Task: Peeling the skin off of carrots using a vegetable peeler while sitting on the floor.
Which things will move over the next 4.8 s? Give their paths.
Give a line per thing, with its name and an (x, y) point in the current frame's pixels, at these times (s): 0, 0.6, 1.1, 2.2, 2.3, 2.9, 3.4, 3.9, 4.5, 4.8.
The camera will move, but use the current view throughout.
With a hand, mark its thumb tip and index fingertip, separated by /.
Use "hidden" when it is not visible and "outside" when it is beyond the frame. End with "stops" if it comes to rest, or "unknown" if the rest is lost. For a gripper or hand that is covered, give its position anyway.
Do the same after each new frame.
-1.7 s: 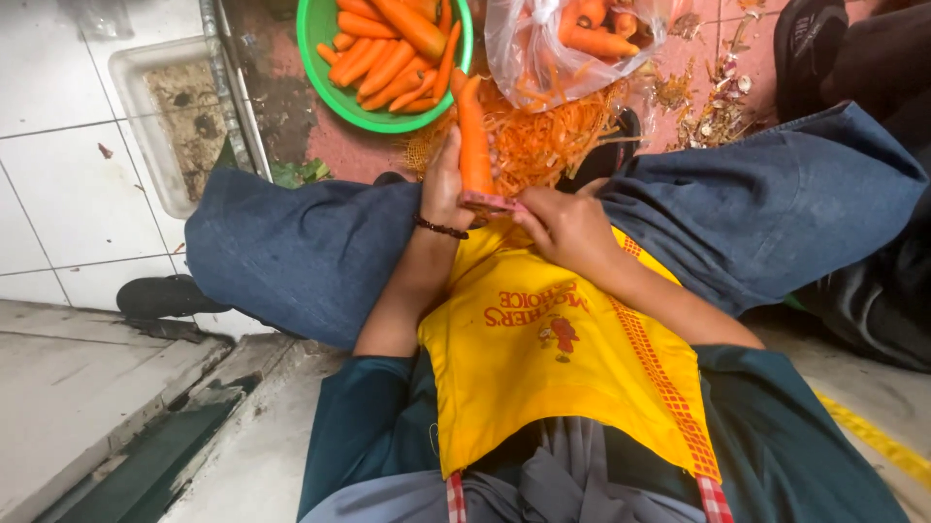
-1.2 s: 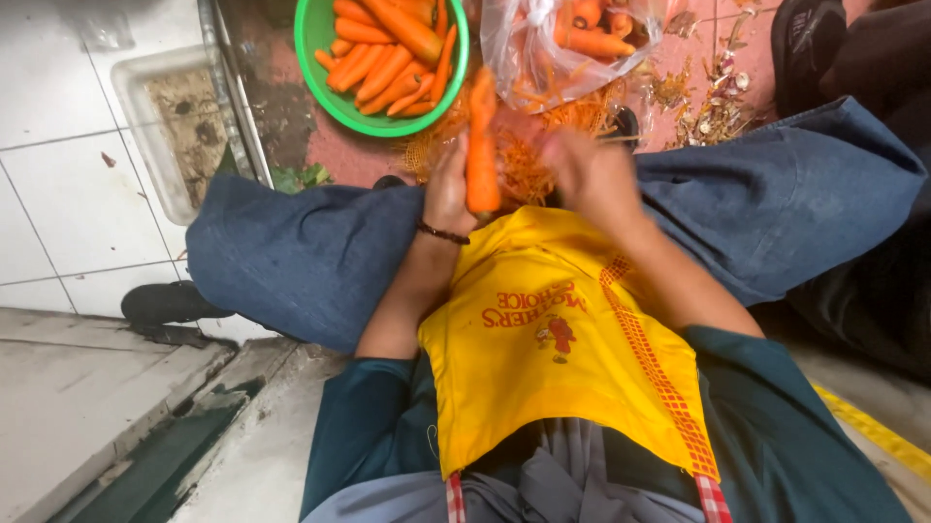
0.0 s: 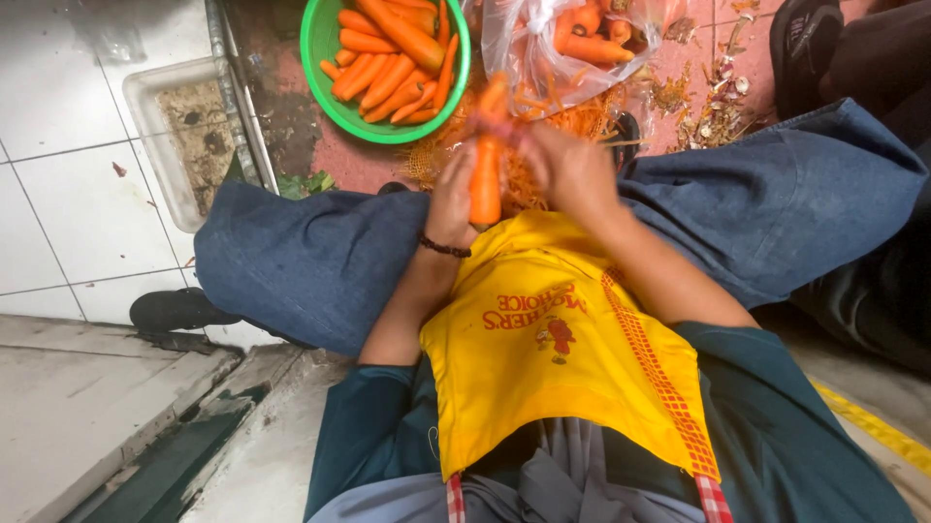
pink vegetable peeler: (506, 132) (485, 202) (527, 129) (487, 196) (486, 189) (491, 195) (594, 27) (486, 189) (497, 179) (606, 37)
carrot with forked tip: (487, 155) (470, 135) (474, 140) (463, 126) (469, 130) (463, 122) (496, 144) (469, 125) (479, 132) (502, 146)
left hand: (462, 149)/(479, 133) (445, 140)/(466, 123) (448, 126)/(477, 105) (434, 135)/(465, 127) (439, 139)/(467, 131) (433, 133)/(469, 134) (469, 152)/(491, 143) (450, 142)/(470, 129) (454, 145)/(480, 146) (483, 154)/(494, 129)
right hand: (524, 147)/(533, 140) (508, 211)/(518, 203) (551, 143)/(556, 130) (505, 208)/(515, 202) (508, 196)/(517, 189) (513, 203)/(519, 195) (591, 71)/(598, 67) (513, 197)/(524, 188) (523, 184)/(532, 177) (607, 67)/(613, 70)

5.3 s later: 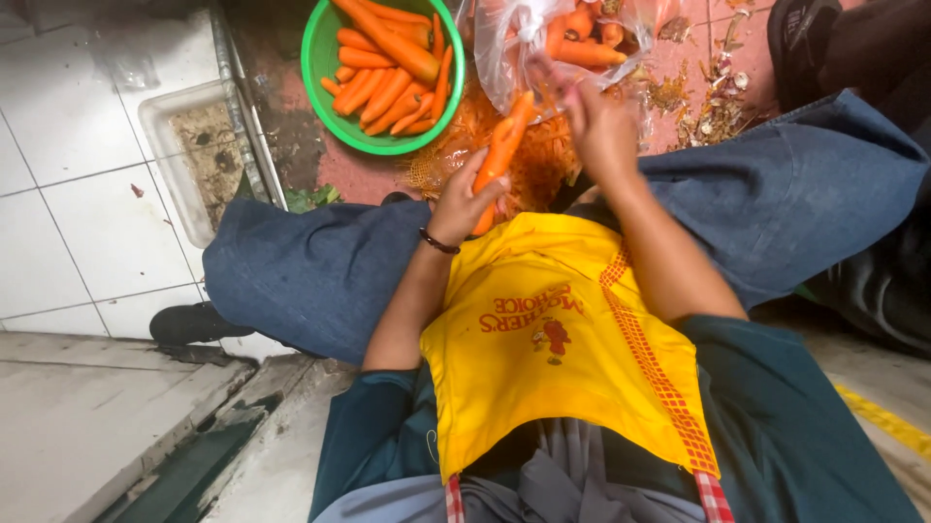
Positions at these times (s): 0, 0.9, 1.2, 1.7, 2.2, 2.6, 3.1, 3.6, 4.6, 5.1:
pink vegetable peeler: (559, 83) (509, 139) (519, 142) (584, 114) (538, 131) (542, 131) (544, 122) (522, 133) (524, 117) (558, 93)
carrot with forked tip: (498, 160) (495, 154) (495, 157) (496, 158) (494, 173) (492, 177) (490, 177) (490, 175) (480, 166) (502, 182)
left hand: (503, 179)/(504, 153) (476, 166)/(482, 133) (479, 168)/(479, 143) (477, 172)/(480, 160) (504, 187)/(498, 168) (514, 193)/(514, 183) (510, 187)/(512, 181) (507, 185)/(507, 180) (489, 163)/(493, 171) (499, 160)/(514, 180)
right hand: (559, 108)/(565, 98) (533, 136)/(545, 135) (541, 145)/(552, 145) (566, 115)/(578, 117) (553, 133)/(565, 129) (550, 139)/(557, 132) (551, 134)/(561, 133) (537, 142)/(547, 132) (537, 125)/(541, 119) (530, 119)/(540, 103)

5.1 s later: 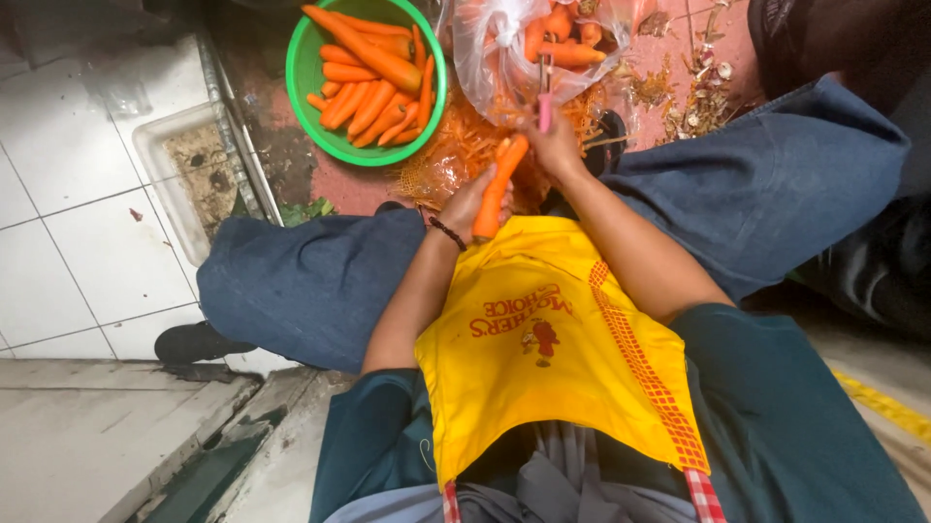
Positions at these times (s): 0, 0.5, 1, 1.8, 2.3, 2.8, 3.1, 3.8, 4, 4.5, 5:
pink vegetable peeler: (545, 96) (588, 9) outside outside (481, 156) (573, 15) outside (493, 130) (480, 162) (524, 102) (518, 121)
carrot with forked tip: (496, 186) (364, 108) (355, 98) stops
slender straight carrot: hidden hidden hidden hidden hidden hidden (535, 5) (456, 122) (452, 121) (483, 128) (480, 114)
clear plastic bag of carrots: (537, 55) (537, 55) (533, 6) outside (521, 7) outside outside (544, 16) stops
left hand: (490, 165)/(506, 184) (400, 141)/(359, 115) (454, 166)/(449, 148) (314, 96)/(324, 101) (485, 119)/(524, 137) (496, 124)/(507, 128) (501, 121)/(507, 112) (451, 102)/(477, 98) (447, 102)/(479, 104) (495, 115)/(509, 97) (478, 113)/(497, 104)
right hand: (519, 122)/(528, 106) (583, 19)/(583, 22) outside (578, 27)/(587, 5) (503, 158)/(494, 132) (568, 47)/(574, 15) (557, 15)/outside (498, 156)/(499, 138) (495, 179)/(496, 164) (512, 128)/(520, 120) (518, 129)/(518, 121)

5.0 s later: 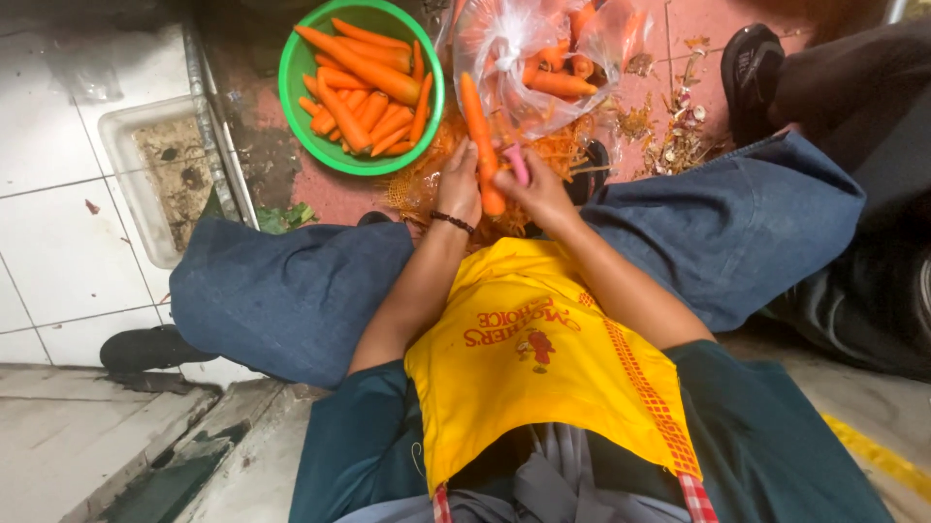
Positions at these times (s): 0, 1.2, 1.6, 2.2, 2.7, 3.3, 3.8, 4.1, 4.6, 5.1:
pink vegetable peeler: (512, 153) (601, 56) (517, 149) (478, 190) (484, 183) (538, 125) (468, 209) (519, 128) (485, 191) (522, 117)
slender straight carrot: (482, 145) (568, 61) stops
thick carrot with bent tip: hidden (563, 63) (468, 131) (458, 141) (466, 148) (498, 202) (448, 162) (490, 187) (451, 156) (496, 194)
left hand: (472, 141)/(489, 134) (482, 127)/(498, 115) (461, 131)/(474, 101) (442, 136)/(458, 124) (454, 144)/(469, 130) (480, 195)/(500, 174) (429, 161)/(443, 142) (467, 183)/(483, 161) (436, 156)/(458, 143) (472, 191)/(487, 168)
right hand: (513, 160)/(511, 152) (567, 72)/(577, 74) (523, 173)/(523, 165) (494, 207)/(497, 196) (504, 195)/(506, 182) (547, 150)/(549, 139) (490, 218)/(493, 207) (534, 148)/(538, 139) (510, 194)/(510, 185) (535, 139)/(540, 134)

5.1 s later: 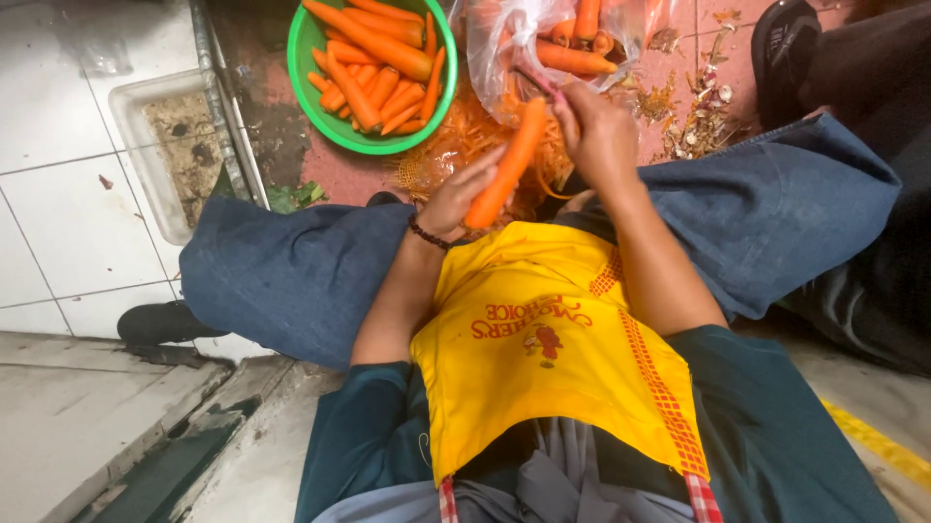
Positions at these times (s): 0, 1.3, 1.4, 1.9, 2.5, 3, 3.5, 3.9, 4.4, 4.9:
pink vegetable peeler: (541, 83) (484, 169) (500, 133) (485, 174) (547, 101) (503, 126) (477, 184) (534, 89) (475, 186) (482, 149)
thick carrot with bent tip: (511, 166) (464, 130) (481, 142) (461, 125) (476, 139) (479, 142) (445, 122) (496, 151) (441, 126) (466, 133)
left hand: (486, 161)/(502, 138) (447, 136)/(460, 119) (465, 144)/(477, 127) (444, 131)/(458, 112) (460, 139)/(478, 124) (460, 141)/(479, 132) (428, 133)/(449, 122) (472, 142)/(493, 133) (423, 129)/(452, 128) (445, 132)/(464, 134)
right hand: (554, 107)/(560, 102) (504, 178)/(508, 166) (521, 149)/(524, 139) (512, 174)/(515, 162) (556, 119)/(561, 117) (515, 148)/(520, 140) (501, 187)/(504, 178) (543, 108)/(547, 102) (493, 198)/(498, 189) (501, 165)/(507, 153)

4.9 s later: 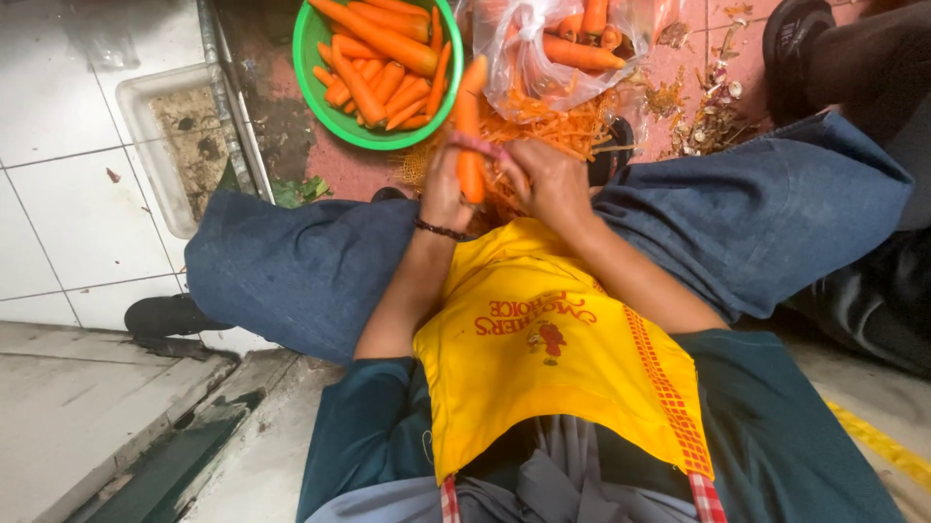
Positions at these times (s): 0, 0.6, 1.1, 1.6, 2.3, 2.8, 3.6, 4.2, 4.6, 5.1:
pink vegetable peeler: (483, 148) (537, 108) (475, 170) (543, 109) (474, 181) (528, 102) (529, 92) (472, 189) (588, 66) (475, 176)
thick carrot with bent tip: (467, 132) (473, 130) (454, 120) (488, 131) (451, 117) (500, 143) (493, 152) (452, 125) (494, 145) (456, 129)
left hand: (446, 132)/(465, 133) (450, 126)/(485, 113) (432, 126)/(460, 127) (467, 133)/(489, 112) (427, 122)/(454, 120) (478, 142)/(500, 121) (468, 144)/(484, 119) (429, 128)/(451, 117) (471, 141)/(494, 124) (435, 133)/(452, 114)
right hand: (502, 164)/(507, 153) (538, 137)/(540, 126) (495, 179)/(500, 167) (548, 131)/(551, 118) (493, 191)/(495, 179) (544, 128)/(549, 113) (545, 116)/(550, 111) (493, 198)/(497, 186) (579, 92)/(584, 85) (498, 185)/(505, 176)

